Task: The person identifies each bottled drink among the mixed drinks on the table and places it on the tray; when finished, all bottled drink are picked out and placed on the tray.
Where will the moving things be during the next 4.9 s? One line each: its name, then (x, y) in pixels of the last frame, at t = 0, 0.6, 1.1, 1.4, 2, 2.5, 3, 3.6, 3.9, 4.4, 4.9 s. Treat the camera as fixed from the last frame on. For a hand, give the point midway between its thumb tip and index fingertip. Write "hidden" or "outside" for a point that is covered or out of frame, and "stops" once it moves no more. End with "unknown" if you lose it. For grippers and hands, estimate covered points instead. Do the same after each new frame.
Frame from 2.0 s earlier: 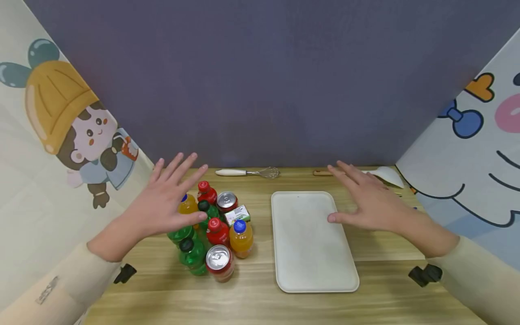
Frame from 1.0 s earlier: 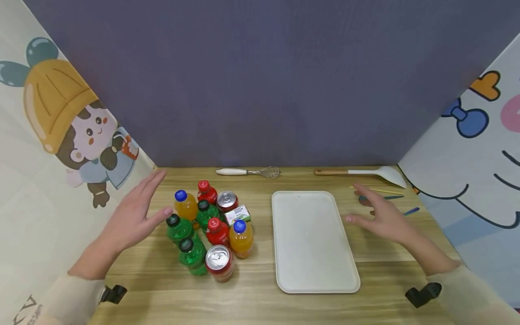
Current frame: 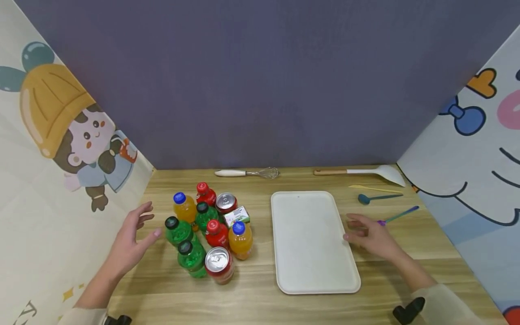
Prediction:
green soda bottle with black cap: (179, 232) (179, 232) (179, 232) (179, 231) (179, 229) (179, 229) (179, 230) (163, 220) (150, 208) (159, 187) (191, 169)
left hand: (155, 218) (169, 229) (175, 232) (177, 233) (178, 231) (179, 232) (179, 233) (157, 219) (142, 205) (152, 182) (188, 161)
right hand: (350, 226) (349, 233) (347, 236) stops

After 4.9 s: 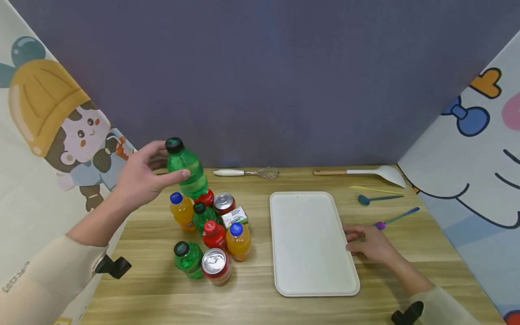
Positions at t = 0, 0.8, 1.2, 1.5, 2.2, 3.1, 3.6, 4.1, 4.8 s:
green soda bottle with black cap: (187, 170) (251, 167) (271, 174) (281, 181) (289, 184) (288, 189) stops
left hand: (184, 160) (254, 157) (277, 164) (288, 173) (296, 176) (297, 182) (296, 183) (289, 176) (265, 147)

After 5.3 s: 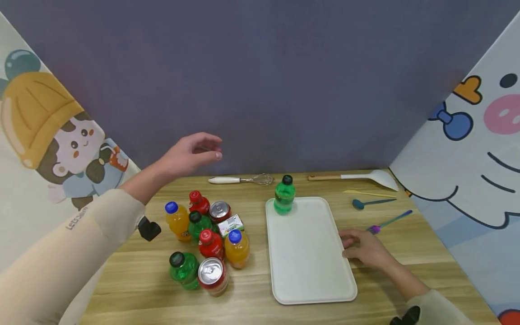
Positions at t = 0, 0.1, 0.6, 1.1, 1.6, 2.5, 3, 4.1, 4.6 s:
orange soda bottle with blue cap: (178, 221) (178, 221) (178, 221) (178, 221) (176, 223) (177, 222) (175, 220) (162, 194) (173, 181)
left hand: (222, 149) (215, 152) (179, 179) (170, 206) (176, 211) (180, 215) (175, 212) (157, 183) (168, 165)

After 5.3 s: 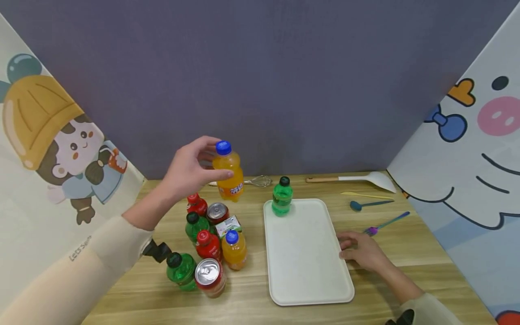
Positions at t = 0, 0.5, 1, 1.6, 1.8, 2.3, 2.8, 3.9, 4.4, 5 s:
orange soda bottle with blue cap: (228, 172) (266, 178) (298, 185) (317, 188) (319, 190) (321, 195) (321, 199) stops
left hand: (230, 159) (272, 164) (306, 173) (326, 176) (329, 179) (329, 186) (330, 188) (334, 191) (322, 187) (274, 184)

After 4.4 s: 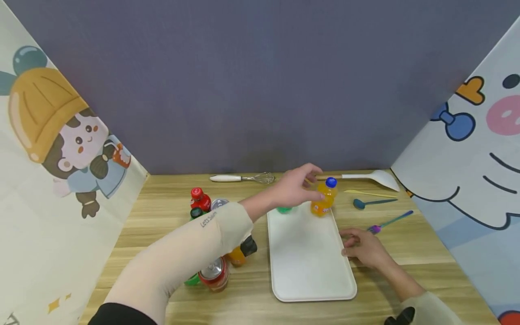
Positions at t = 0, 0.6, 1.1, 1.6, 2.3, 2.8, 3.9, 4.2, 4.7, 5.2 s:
green soda bottle with black cap: (193, 280) (193, 280) (193, 280) (193, 280) (193, 280) (181, 268) (182, 265) (182, 264) (184, 262) (179, 255)
left hand: (327, 185) (278, 181) (246, 195) (204, 209) (181, 243) (182, 258) (187, 263) (188, 264) (188, 263) (178, 256)

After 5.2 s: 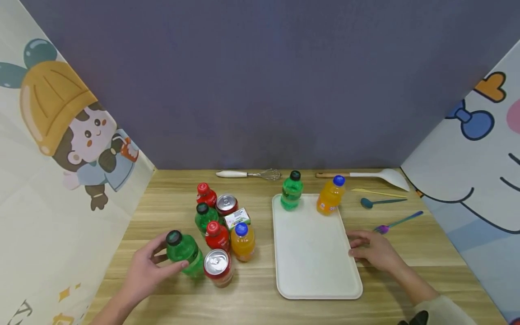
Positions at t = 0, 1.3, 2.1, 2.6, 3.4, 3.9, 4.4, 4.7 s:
green soda bottle with black cap: (185, 254) (177, 203) (227, 180) (266, 183) (315, 188) (333, 201) (338, 214) (341, 220)
left hand: (184, 251) (174, 198) (226, 173) (269, 176) (323, 183) (342, 195) (346, 210) (349, 218)

